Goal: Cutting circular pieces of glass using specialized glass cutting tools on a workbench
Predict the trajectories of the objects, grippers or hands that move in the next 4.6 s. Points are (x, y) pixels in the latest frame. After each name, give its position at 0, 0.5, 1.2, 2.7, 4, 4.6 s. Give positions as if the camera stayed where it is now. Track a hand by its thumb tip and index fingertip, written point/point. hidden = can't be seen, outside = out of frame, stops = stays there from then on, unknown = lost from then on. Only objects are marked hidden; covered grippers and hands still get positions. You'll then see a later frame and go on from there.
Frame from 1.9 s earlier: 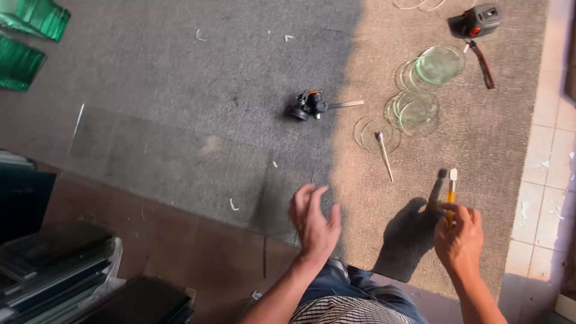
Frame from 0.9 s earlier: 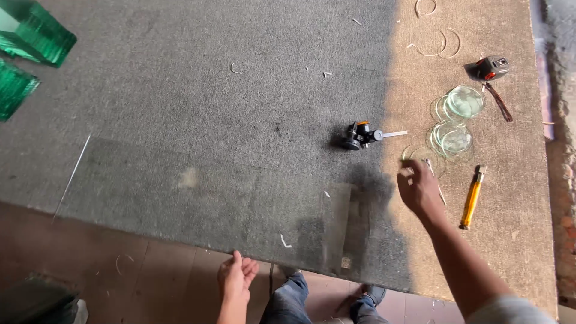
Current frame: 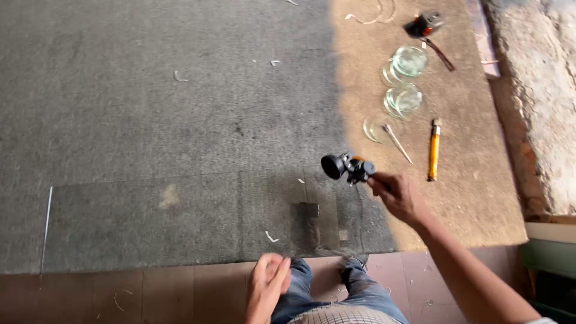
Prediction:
black circle glass cutter with orange knob: (353, 168) (374, 223) (352, 200) (354, 206) (357, 181) (343, 179)
left hand: (287, 260)/(283, 265) (356, 232)/(348, 199) (337, 206)/(337, 180) (344, 184)/(332, 176) (348, 189)/(338, 172) (348, 192)/(337, 172)
right hand: (367, 182)/(376, 197) (388, 233)/(385, 231) (383, 212)/(385, 211) (404, 227)/(402, 225) (398, 182)/(396, 183) (337, 185)/(342, 177)

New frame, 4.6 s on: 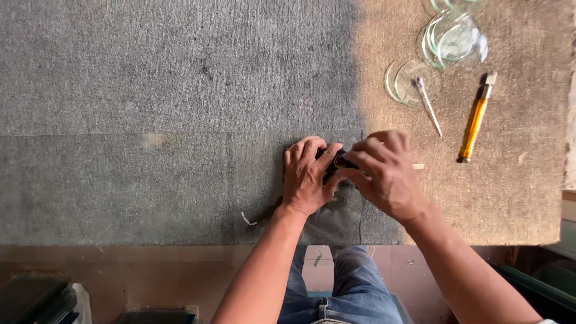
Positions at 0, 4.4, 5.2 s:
purple-tipped swab stick: (428, 106) hidden (351, 208)
left hand: (350, 174)/(338, 145) (186, 182)/(145, 177) (192, 176)/(150, 168)
right hand: (338, 170)/(345, 158) (371, 276)/(368, 269) (352, 238)/(350, 238)

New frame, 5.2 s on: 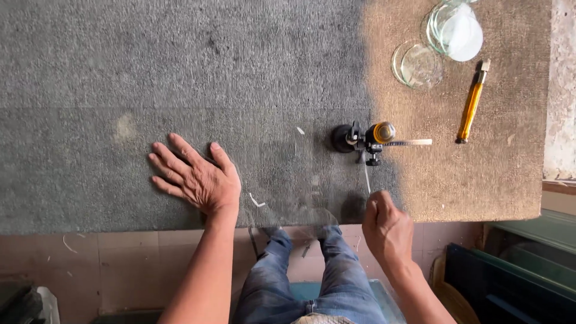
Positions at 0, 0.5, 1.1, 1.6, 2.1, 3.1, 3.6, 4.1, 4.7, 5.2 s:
black circle glass cutter with orange knob: (371, 140) (371, 140) (371, 140) (371, 140) (371, 140) (363, 134) (429, 83) (350, 134) (345, 141) (305, 152)
purple-tipped swab stick: (367, 178) (335, 151) hidden hidden (433, 69) stops
right hand: (371, 205)/(369, 205) (347, 180)/(344, 180) (393, 105)/(386, 105) (439, 125)/(436, 128) (438, 126)/(441, 120) (404, 146)/(408, 146) (464, 97)/(466, 100) (400, 133)/(396, 136) (338, 183)/(346, 193) (337, 160)/(306, 136)

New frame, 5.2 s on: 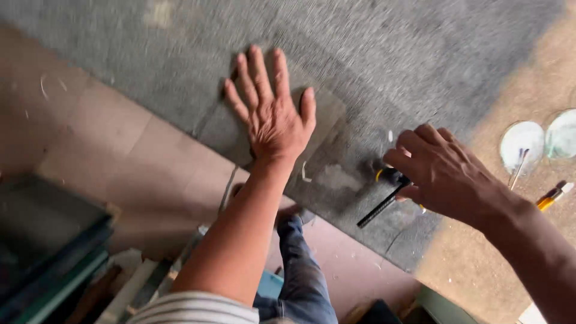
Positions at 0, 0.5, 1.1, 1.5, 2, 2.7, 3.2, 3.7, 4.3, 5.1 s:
black circle glass cutter with orange knob: (392, 178) (384, 169) (450, 169) (444, 178) (434, 182) (432, 183) (426, 181) (424, 182) (417, 95) (459, 39)
yellow-handled glass cutter: (549, 200) (549, 200) (549, 200) (549, 200) (549, 200) (549, 200) (549, 200) (549, 200) (549, 200) (460, 229)
left hand: (310, 88)/(276, 49) (310, 86)/(276, 48) (311, 85)/(279, 45) (313, 84)/(280, 45) (313, 87)/(283, 46) (314, 91)/(285, 49) (412, 186)/(436, 147) (412, 184)/(427, 165) (416, 125)/(391, 97) (364, 115)/(354, 68)
right hand: (397, 199)/(389, 161) (386, 188)/(384, 141) (474, 163)/(527, 158) (460, 190)/(503, 201) (447, 202)/(482, 216) (465, 205)/(507, 214) (427, 168)/(434, 163) (425, 166)/(437, 173) (545, 213)/(547, 202) (438, 247)/(430, 242)

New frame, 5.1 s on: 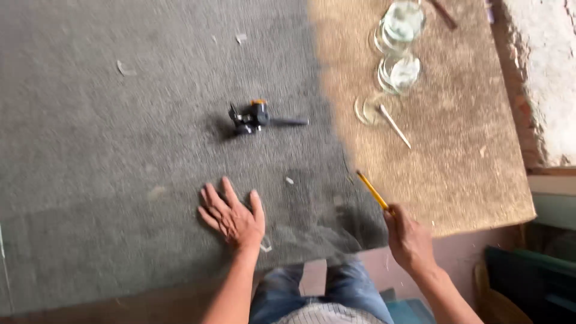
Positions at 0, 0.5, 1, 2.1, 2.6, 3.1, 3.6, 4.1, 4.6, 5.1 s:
black circle glass cutter with orange knob: (256, 119) (256, 119) (256, 119) (355, 225) (356, 228) (353, 240) (362, 235) (369, 227) (367, 225) (364, 228)
yellow-handled glass cutter: (376, 195) (364, 189) (432, 164) (437, 160) stops
left hand: (254, 191)/(223, 178) (254, 188)/(223, 174) (249, 155)/(217, 143) (350, 234)/(337, 225) (338, 239)/(338, 211) (339, 245)/(337, 214) (345, 238)/(341, 214) (355, 236)/(339, 212) (350, 239)/(335, 215) (352, 236)/(341, 211)
right hand: (386, 212)/(385, 209) (371, 204)/(372, 200) (430, 182)/(434, 184) (385, 227)/(391, 202) (383, 229)/(383, 226) (384, 253)/(383, 249) (404, 236)/(404, 236) (404, 216)/(404, 219) (400, 220)/(401, 220) (397, 217)/(398, 220)

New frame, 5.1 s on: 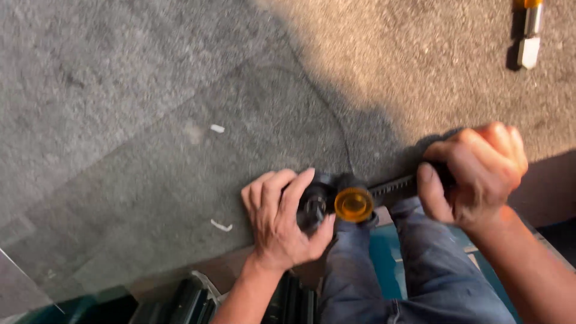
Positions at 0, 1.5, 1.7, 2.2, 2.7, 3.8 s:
black circle glass cutter with orange knob: (351, 200) (335, 249) (332, 255) (260, 306) (287, 266) (306, 258)
left hand: (334, 214)/(309, 173) (331, 232)/(310, 185) (331, 233)/(310, 186) (325, 236)/(305, 195) (334, 221)/(309, 190) (186, 190)/(139, 187)
right hand: (424, 163)/(430, 163) (413, 168)/(429, 165) (410, 173)/(425, 168) (296, 247)/(297, 227) (310, 204)/(330, 207) outside

